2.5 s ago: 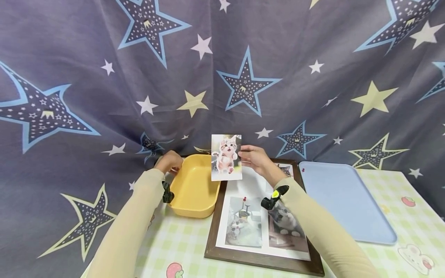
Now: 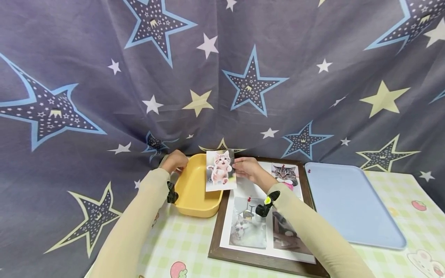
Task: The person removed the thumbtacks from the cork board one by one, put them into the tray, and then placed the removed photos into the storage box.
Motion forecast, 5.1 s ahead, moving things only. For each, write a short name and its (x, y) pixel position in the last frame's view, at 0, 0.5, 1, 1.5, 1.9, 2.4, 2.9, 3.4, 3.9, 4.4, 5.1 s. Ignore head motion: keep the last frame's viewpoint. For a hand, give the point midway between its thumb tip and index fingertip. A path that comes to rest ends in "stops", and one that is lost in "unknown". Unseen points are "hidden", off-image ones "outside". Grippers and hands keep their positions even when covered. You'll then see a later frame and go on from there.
white and ginger kitten photo: (220, 170) (219, 171) (219, 171) (216, 169) (214, 170) (214, 171) (213, 172) (213, 174) (213, 177) stops
right hand: (227, 164) (226, 165) (225, 166) (222, 164) (220, 164) (219, 164) (219, 164) (218, 165) (217, 166) stops

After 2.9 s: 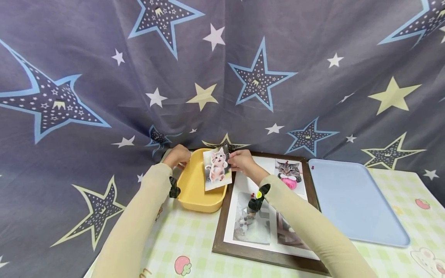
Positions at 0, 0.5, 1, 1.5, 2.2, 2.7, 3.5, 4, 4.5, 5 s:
white and ginger kitten photo: (217, 168) (217, 169) (217, 172) (216, 172) (214, 173) (212, 174) stops
right hand: (223, 160) (221, 160) (220, 161) (220, 162) (217, 162) (216, 163) stops

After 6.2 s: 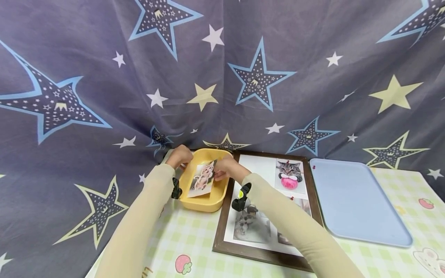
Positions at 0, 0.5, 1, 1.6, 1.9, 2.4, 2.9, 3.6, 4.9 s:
left hand: (185, 158) (184, 158) (184, 158) (182, 158) (181, 157) (183, 158) (186, 156) (260, 158) (286, 182)
right hand: (211, 169) (211, 168) (211, 168) (210, 168) (210, 168) (210, 168) (213, 166) (264, 144) (282, 159)

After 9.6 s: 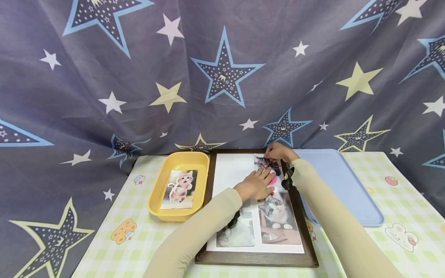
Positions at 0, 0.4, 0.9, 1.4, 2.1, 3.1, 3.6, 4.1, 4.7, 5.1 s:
red thumbtack: (266, 158) (265, 158) (265, 157) (266, 158) (266, 157) (266, 156) (266, 156) (266, 154) (266, 153) (278, 150)
right hand: (259, 157) (259, 157) (259, 157) (259, 156) (259, 156) (259, 156) (259, 155) (259, 155) (260, 154) (272, 150)

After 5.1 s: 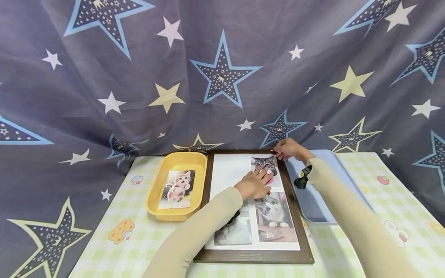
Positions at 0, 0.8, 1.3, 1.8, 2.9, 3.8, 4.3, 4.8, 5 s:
red thumbtack: (275, 151) (292, 164) (292, 164) (291, 164) (291, 164) hidden hidden hidden hidden
right hand: (268, 150) (287, 163) (286, 164) (286, 164) (283, 160) (265, 148) (264, 148) (266, 152) (268, 155)

